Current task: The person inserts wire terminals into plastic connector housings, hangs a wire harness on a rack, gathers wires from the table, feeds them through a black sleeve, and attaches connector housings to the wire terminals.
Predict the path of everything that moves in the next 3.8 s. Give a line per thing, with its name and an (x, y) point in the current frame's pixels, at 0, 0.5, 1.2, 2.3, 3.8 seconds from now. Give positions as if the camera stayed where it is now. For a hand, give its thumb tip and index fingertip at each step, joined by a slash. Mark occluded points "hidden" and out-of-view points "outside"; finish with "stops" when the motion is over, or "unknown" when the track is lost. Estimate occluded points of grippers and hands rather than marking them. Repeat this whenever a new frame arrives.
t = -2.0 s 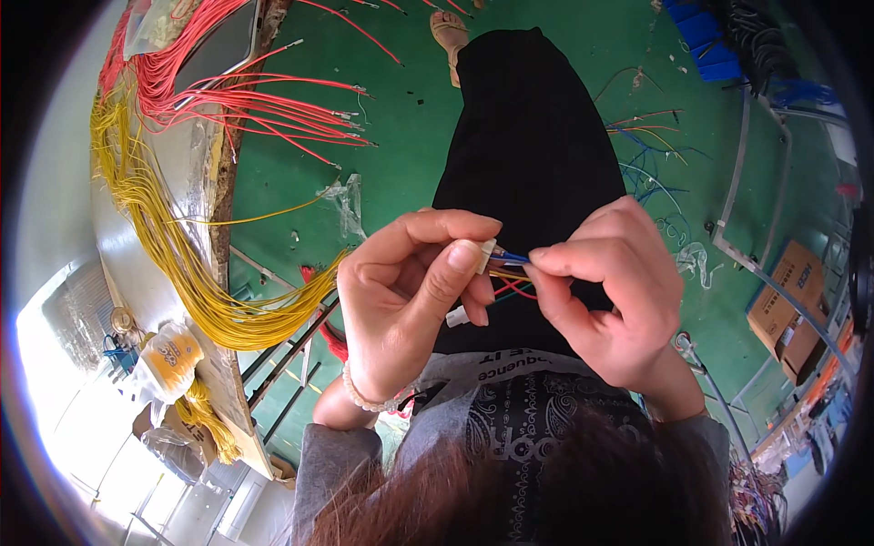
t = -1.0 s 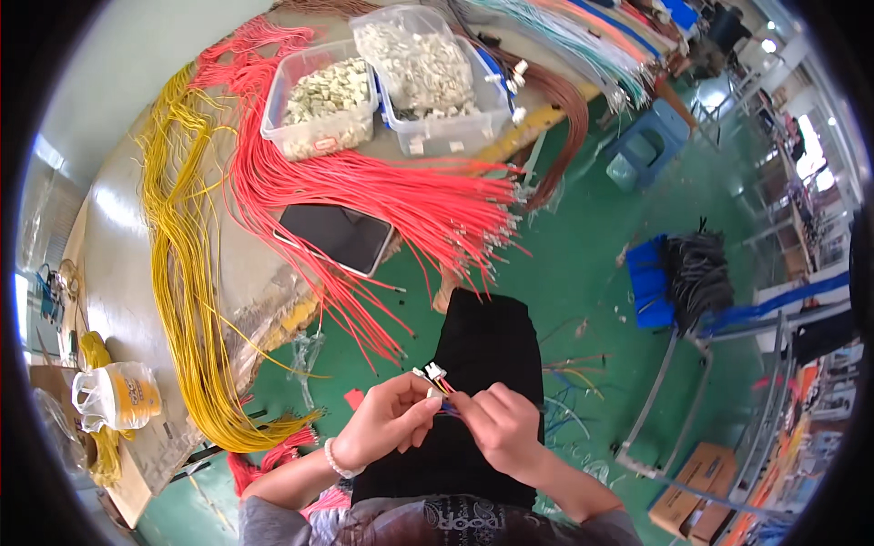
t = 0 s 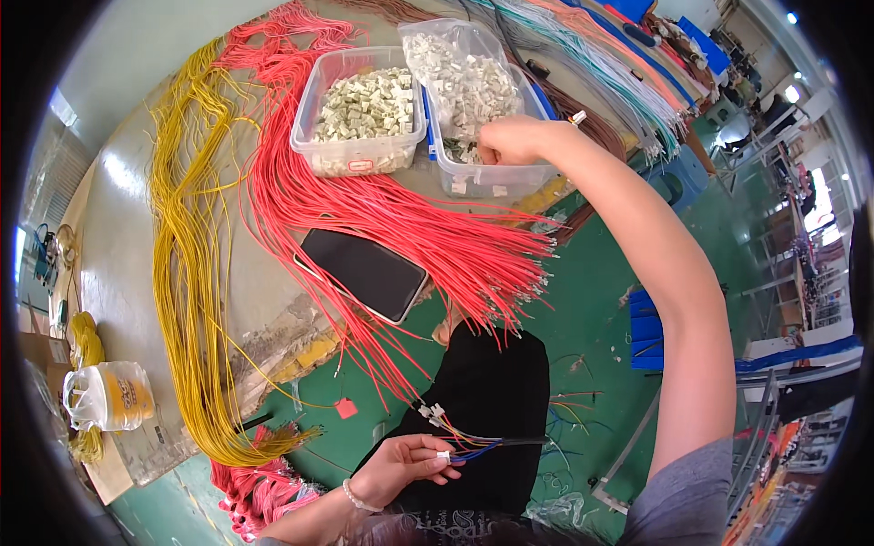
black-sleeved wire harness with white connectors: (503, 441) (494, 448) (545, 511) (547, 513) (555, 494)
small green circuit board: hidden hidden (510, 518) (512, 523) (450, 493)
left hand: (444, 458)/(452, 451) (444, 457)/(451, 447) (494, 512)/(507, 499) (499, 519)/(509, 507) (445, 498)/(466, 473)
right hand: (503, 166)/(497, 165) (549, 344)/(538, 320) (511, 525)/(520, 506) (509, 530)/(519, 510) (550, 452)/(557, 441)

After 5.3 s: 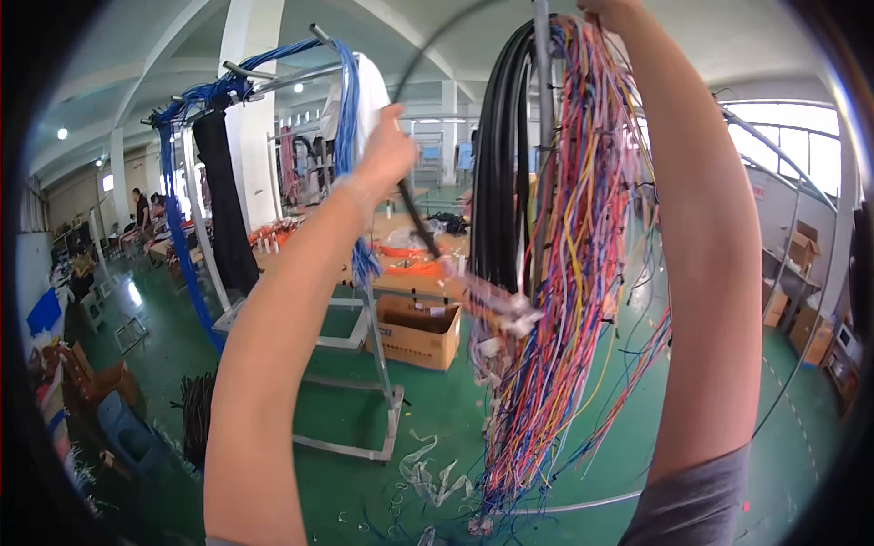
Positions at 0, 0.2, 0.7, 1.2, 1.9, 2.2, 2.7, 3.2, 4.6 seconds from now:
black-sleeved wire harness with white connectors: (427, 48) (463, 72) (456, 80) hidden hidden hidden hidden hidden hidden
bunch of assorted colored wires: hidden hidden hidden hidden hidden hidden hidden (200, 121) (224, 282)
left hand: (406, 146)/(401, 118) (440, 172)/(447, 142) (408, 400)/(424, 381) (240, 393)/(257, 381) (162, 372)/(172, 362) (143, 317)/(153, 309) (193, 122)/(192, 122) (195, 128)/(194, 131) (187, 427)/(193, 431)
right hand: outside (585, 22)/(570, 21) (374, 129)/(376, 119) (235, 106)/(239, 106) (191, 111)/(194, 117) (200, 113)/(200, 117) (199, 118)/(201, 120) (202, 117)/(204, 118) (188, 120)/(187, 133)

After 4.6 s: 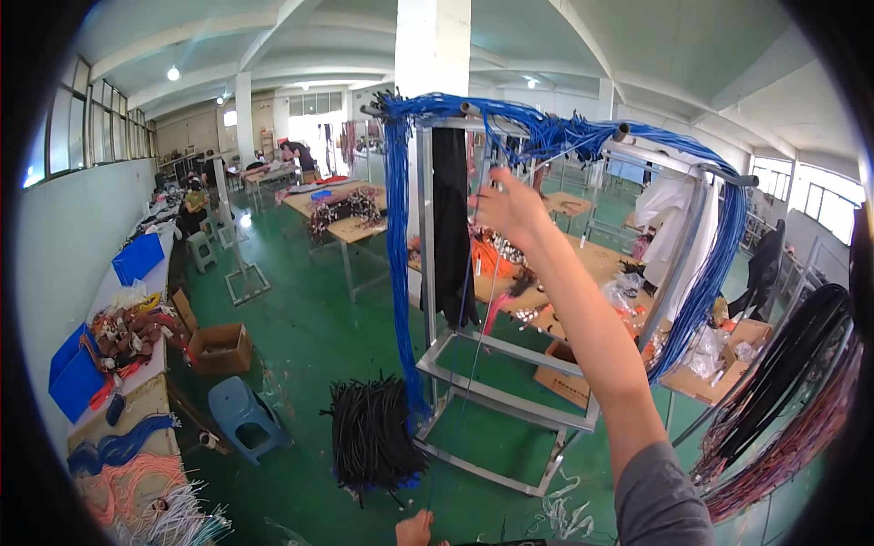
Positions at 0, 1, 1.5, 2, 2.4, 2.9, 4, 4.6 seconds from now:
bunch of assorted colored wires: (477, 358) outside outside outside hidden hidden hidden hidden
left hand: (428, 519)/(429, 517) outside outside unknown
right hand: (503, 171)/(483, 180) outside outside outside unknown

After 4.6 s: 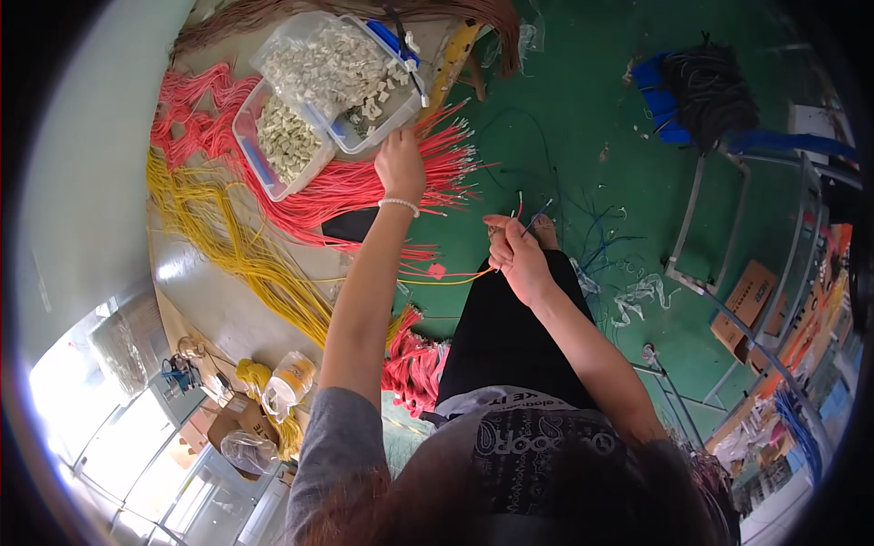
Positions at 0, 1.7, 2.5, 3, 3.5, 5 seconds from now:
bunch of assorted colored wires: (481, 272) (539, 283) (628, 242) (574, 127) (593, 83) (589, 19)
left hand: (416, 141)/(411, 138) (508, 277)/(515, 263) (480, 45)/(478, 54) (513, 63)/(525, 69) (472, 48)/(479, 60) outside
right hand: (514, 218)/(487, 223) (613, 254)/(606, 270) (713, 238)/(701, 240) (621, 88)/(596, 88) (655, 64)/(638, 60) (602, 8)/(590, 8)

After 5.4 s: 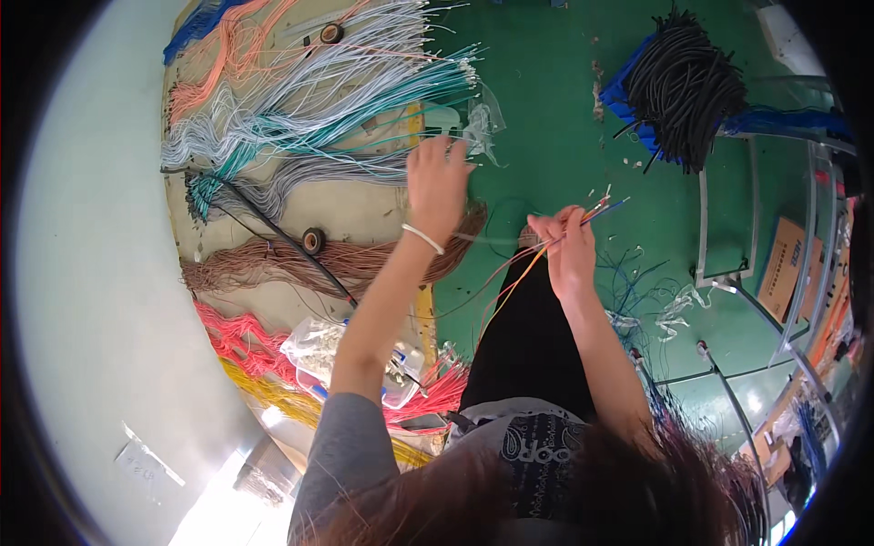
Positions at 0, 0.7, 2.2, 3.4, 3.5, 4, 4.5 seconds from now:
bunch of assorted colored wires: (524, 269) (508, 282) (541, 219) (495, 194) (495, 195) (494, 198) (497, 209)
left hand: (468, 167)/(467, 146) (410, 174)/(407, 161) (445, 327)/(437, 327) (389, 63)/(391, 50) (392, 64)/(392, 54) (386, 58)/(387, 51) outside
right hand: (579, 208)/(561, 217) (540, 210)/(527, 223) (579, 135)/(560, 141) (512, 134)/(503, 150) (513, 135)/(504, 150) (513, 136)/(502, 149) (513, 149)/(506, 164)

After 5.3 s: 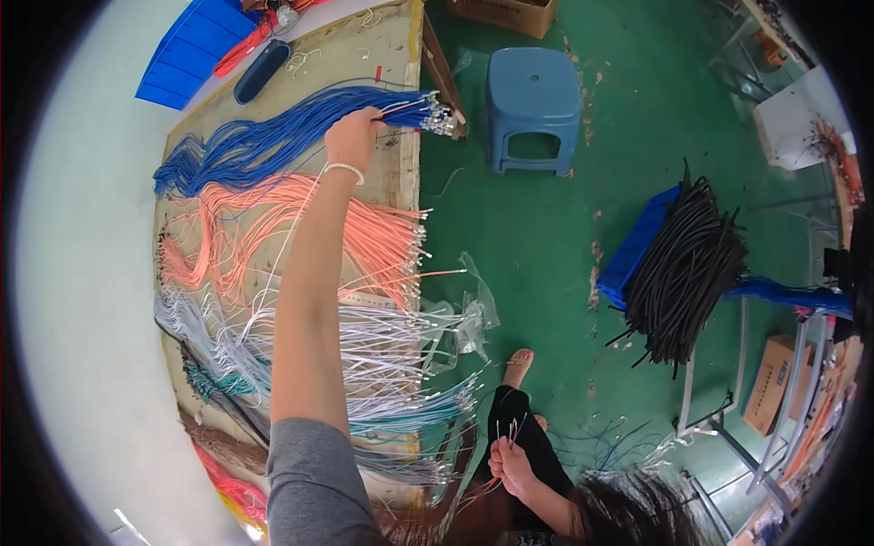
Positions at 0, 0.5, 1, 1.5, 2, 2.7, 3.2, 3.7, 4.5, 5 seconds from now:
bunch of assorted colored wires: (486, 485) (482, 495) outside outside outside (683, 514) outside outside outside (636, 483)
left hand: (380, 120)/(377, 115) (341, 260)/(344, 246) outside outside outside outside outside outside outside (662, 345)/(662, 341)
right hand: (502, 437)/(494, 451) (498, 448)/(491, 463) outside outside outside (761, 530)/(763, 523) unknown

